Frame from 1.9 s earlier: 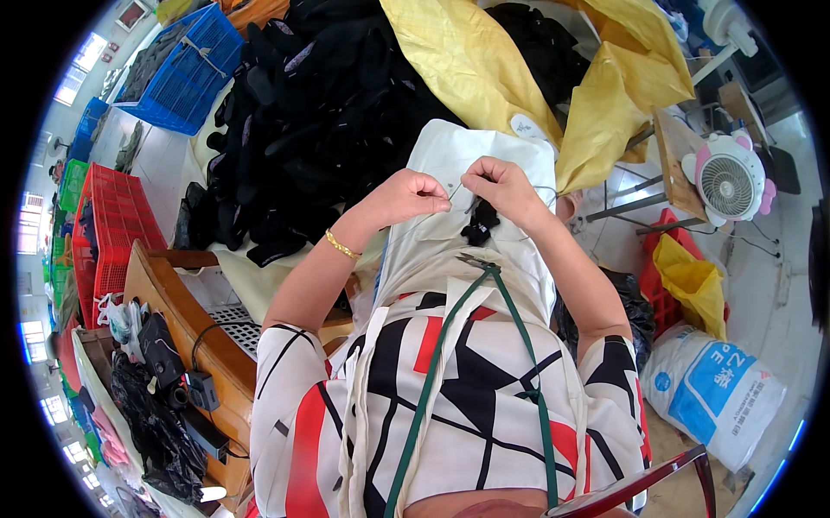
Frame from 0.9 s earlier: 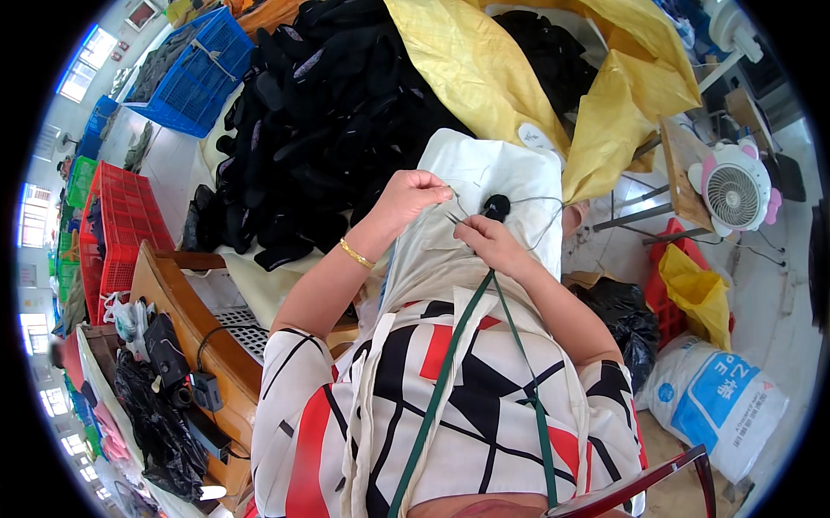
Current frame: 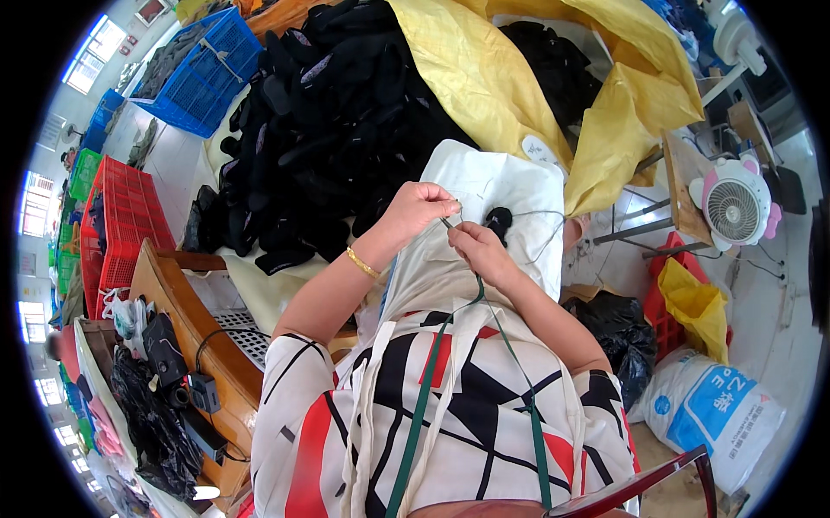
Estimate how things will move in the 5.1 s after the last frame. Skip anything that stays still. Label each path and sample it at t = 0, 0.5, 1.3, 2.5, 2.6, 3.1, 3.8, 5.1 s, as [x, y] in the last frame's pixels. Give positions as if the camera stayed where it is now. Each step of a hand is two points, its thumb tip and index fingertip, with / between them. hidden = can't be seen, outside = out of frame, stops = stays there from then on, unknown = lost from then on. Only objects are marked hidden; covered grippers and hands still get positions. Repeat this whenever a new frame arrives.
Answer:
small metal thread snips: [449, 225] [450, 278] stops
sewing needle with black thread: [460, 208] [458, 211] [471, 214] [466, 238] [470, 235] [469, 227] [598, 253] [570, 223]
left hand: [456, 208]/[456, 209] [452, 213]/[450, 212] [451, 221]/[454, 217] [463, 246]/[449, 243] [463, 242]/[448, 239] [445, 232]/[434, 220] [264, 158]/[257, 158] [500, 226]/[498, 217]
right hand: [451, 232]/[450, 246] [454, 247]/[460, 221] [483, 212]/[482, 217] [474, 232]/[477, 237] [475, 233]/[478, 237] [482, 227]/[482, 231] [607, 260]/[605, 264] [574, 228]/[572, 222]

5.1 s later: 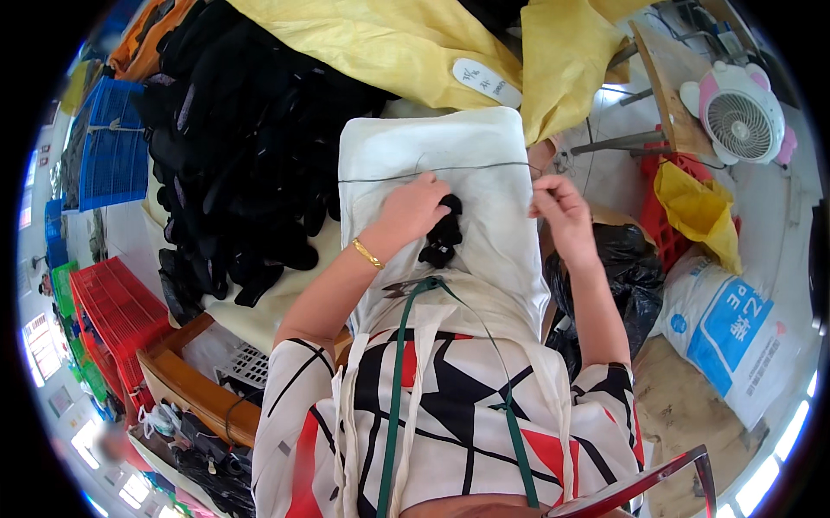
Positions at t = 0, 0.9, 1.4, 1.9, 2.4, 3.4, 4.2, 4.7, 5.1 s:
sewing needle with black thread: [533, 189] [469, 215] [483, 227] [440, 231] [434, 244] [425, 302] [430, 296] [491, 273] [544, 252]
black bow with metal center: [449, 210] [415, 220] [445, 216] [421, 255] [415, 274] [413, 316] [420, 313] [411, 292] [392, 272]
left hand: [446, 208]/[440, 197] [402, 214]/[397, 227] [390, 243]/[378, 227] [417, 263]/[416, 250] [412, 280]/[412, 267] [400, 304]/[410, 306] [417, 315]/[415, 308] [417, 299]/[415, 288] [385, 276]/[385, 267]
right hand: [540, 194]/[536, 187] [458, 263]/[460, 229] [451, 232]/[450, 223] [435, 260]/[435, 247] [437, 274]/[431, 270] [445, 312]/[432, 308] [430, 309]/[431, 302] [425, 292]/[427, 286] [591, 217]/[579, 229]

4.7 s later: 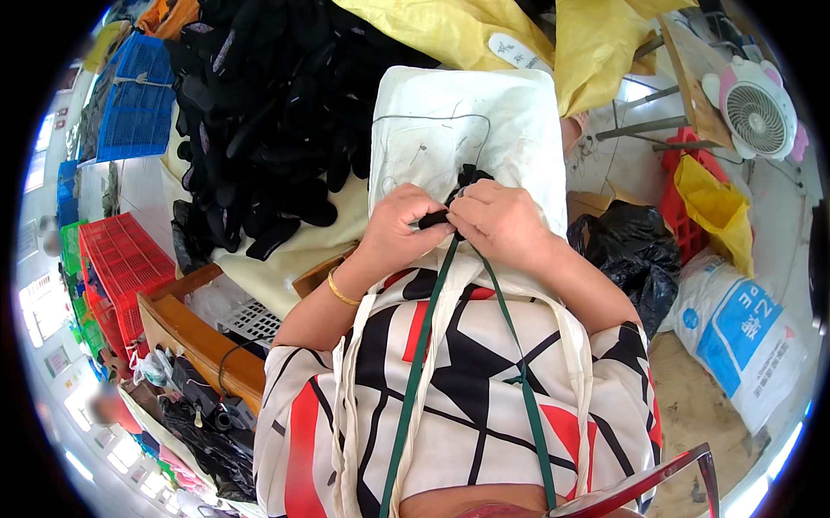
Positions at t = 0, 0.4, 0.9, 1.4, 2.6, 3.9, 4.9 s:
sewing needle with black thread: [526, 196] [578, 180] [781, 310] [493, 186] [526, 126] [447, 158] [442, 161]
black bow with metal center: [441, 218] [424, 195] [405, 178] [461, 187] [534, 109] hidden hidden
black cloth shoe: hidden hidden hidden hidden [374, 130] [412, 162] [414, 164]
left hand: [445, 229]/[445, 216] [416, 202]/[417, 189] [386, 182]/[396, 172] [454, 192]/[453, 183] [369, 119]/[362, 117] [432, 151]/[434, 141] [431, 157]/[432, 148]
right hand: [456, 217]/[459, 211] [622, 148]/[611, 159] [784, 296]/[779, 289] [490, 195]/[486, 179] [543, 111]/[539, 112] [456, 169]/[452, 172] [450, 169]/[449, 172]

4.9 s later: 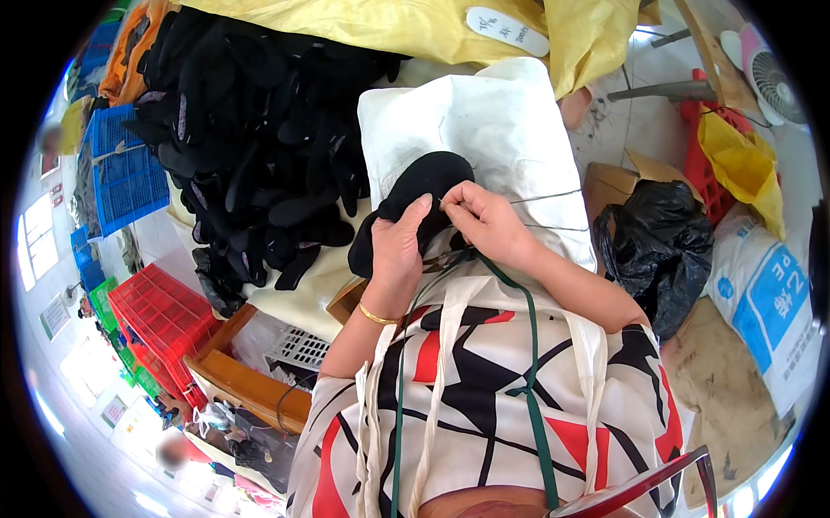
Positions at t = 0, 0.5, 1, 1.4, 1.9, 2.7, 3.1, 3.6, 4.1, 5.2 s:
sewing needle with black thread: [441, 202] [439, 206] [456, 192] [471, 179] [783, 190] [513, 211] [562, 195] [555, 200] [478, 201] [476, 213]
black cloth shoe: [411, 207] [412, 206] [404, 211] [411, 203] [413, 161] [447, 164] stops
left hand: [426, 202]/[427, 187] [422, 199]/[425, 187] [432, 211]/[434, 187] [424, 205]/[434, 198] [451, 167]/[451, 173] [478, 202]/[458, 205] [471, 213]/[460, 211] [450, 200]/[458, 204] [445, 196]/[455, 206] [458, 204]/[461, 207]
right hand: [451, 210]/[451, 212] [449, 215]/[450, 206] [437, 195]/[436, 180] [477, 163]/[474, 180] [798, 189]/[797, 180] [521, 218]/[530, 220] [567, 200]/[575, 206] [562, 197]/[558, 187] [496, 214]/[491, 206] [487, 222]/[483, 218]

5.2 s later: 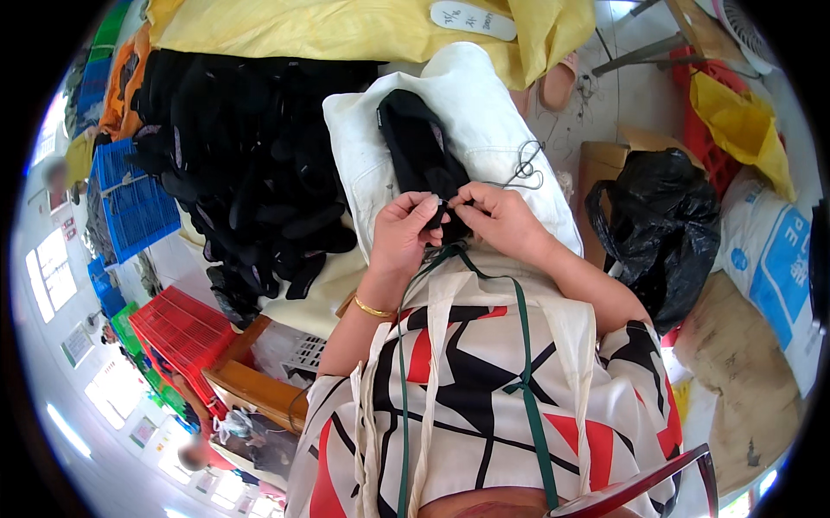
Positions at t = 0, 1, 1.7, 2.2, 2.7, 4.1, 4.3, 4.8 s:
sewing needle with black thread: [449, 203] [467, 207] [470, 210] [457, 208] [444, 206] hidden [625, 72] [433, 210]
black bow with metal center: [438, 207] [449, 210] [446, 211] [453, 208] [436, 221] [454, 226] [431, 229] [439, 256]
black cloth shoe: [421, 155] [437, 157] [437, 154] [435, 157] [436, 164] [430, 168] [428, 174] [429, 186]
left hand: [430, 197]/[435, 200] [456, 208]/[453, 207] [454, 209]/[450, 207] [460, 212]/[458, 208] [437, 226]/[436, 217] [454, 231]/[452, 221] [434, 236]/[432, 224] [428, 264]/[429, 254]
right hand: [460, 211]/[457, 208] [471, 209]/[467, 211] [472, 209]/[470, 210] [457, 196]/[454, 185] [448, 204]/[451, 204] unknown

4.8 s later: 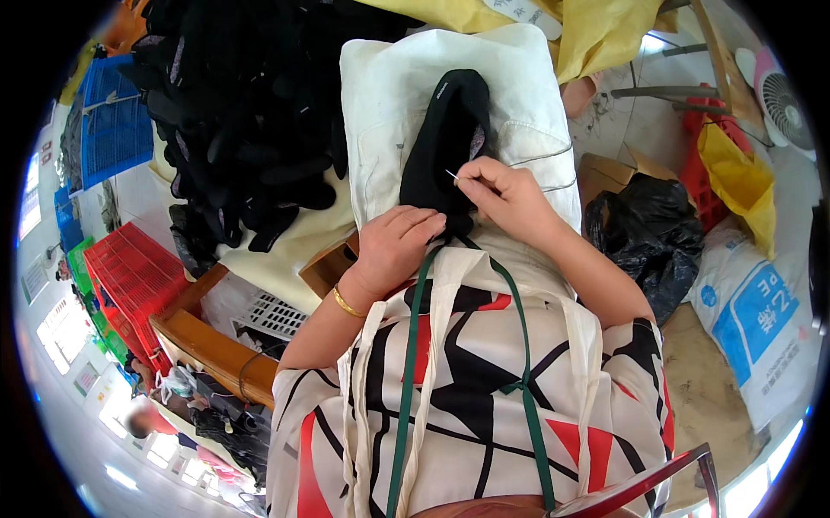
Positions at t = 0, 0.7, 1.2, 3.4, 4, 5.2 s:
sewing needle with black thread: [453, 175] [455, 206] [454, 203] [755, 72] [458, 204] [452, 205]
black bow with metal center: [449, 224] [451, 218] [448, 212] [455, 204] [451, 205] [444, 208]
left hand: [433, 231]/[440, 220] [431, 237]/[443, 219] [434, 235]/[445, 218] [451, 210]/[448, 201] [441, 211]/[440, 201] [434, 218]/[439, 203]
right hand: [463, 188]/[462, 187] [472, 214]/[466, 205] [464, 205]/[464, 196] [710, 63]/[700, 58] [480, 210]/[471, 203] [464, 212]/[471, 204]

